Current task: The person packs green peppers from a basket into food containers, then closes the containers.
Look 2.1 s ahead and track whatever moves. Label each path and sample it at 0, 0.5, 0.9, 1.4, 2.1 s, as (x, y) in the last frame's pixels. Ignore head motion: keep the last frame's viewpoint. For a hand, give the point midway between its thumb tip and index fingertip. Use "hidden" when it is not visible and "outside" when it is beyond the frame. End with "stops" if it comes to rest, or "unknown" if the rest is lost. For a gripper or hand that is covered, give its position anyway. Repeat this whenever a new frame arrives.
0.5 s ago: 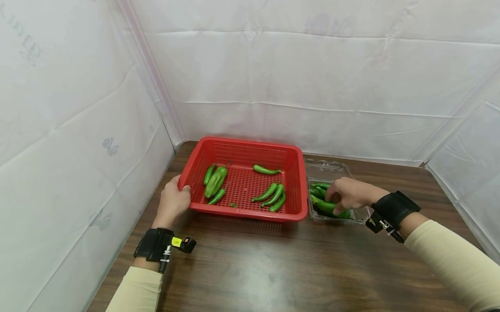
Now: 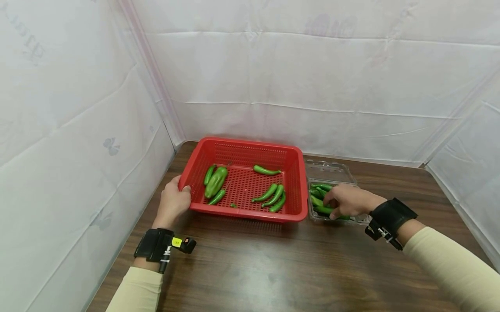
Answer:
right hand: (320, 214) (323, 213) (328, 215) (322, 208) (279, 178)

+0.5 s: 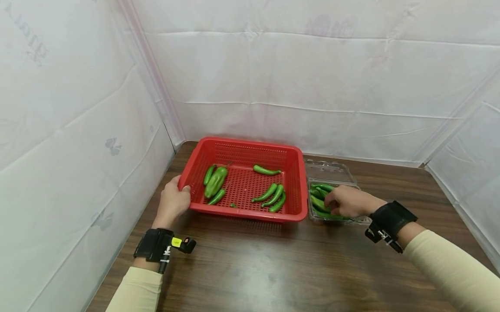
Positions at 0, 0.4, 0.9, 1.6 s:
right hand: (323, 213) (328, 215) (322, 208) (279, 178)

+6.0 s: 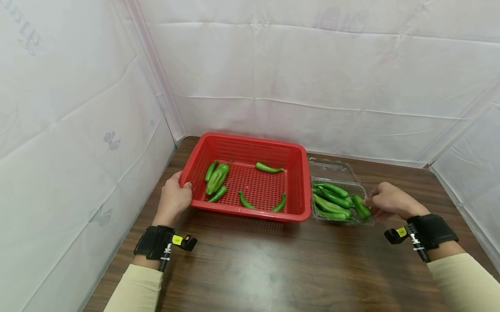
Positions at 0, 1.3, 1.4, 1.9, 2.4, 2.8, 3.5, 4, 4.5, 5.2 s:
curved green pepper: (280, 205) (280, 205) (280, 205) (280, 205) (280, 205) (280, 205) (279, 207) (280, 205) (276, 188) (301, 175)
right hand: (359, 208) (360, 212) (360, 212) (360, 204) (316, 176) (279, 191) (275, 214) (279, 209) (272, 197) (285, 169)

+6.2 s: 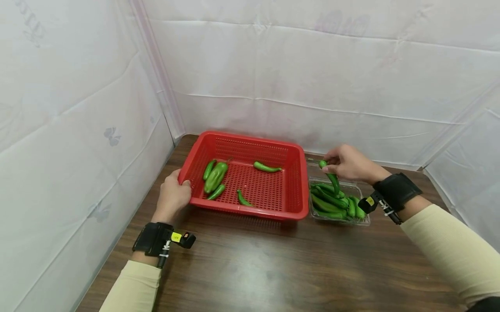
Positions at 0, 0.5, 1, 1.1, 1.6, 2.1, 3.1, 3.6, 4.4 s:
curved green pepper: (332, 177) (344, 180) (354, 183) (357, 185) (357, 200) (355, 203) stops
right hand: (317, 168) (330, 170) (340, 174) (342, 175) (343, 188) (343, 193) (346, 195) (346, 195) (314, 158)

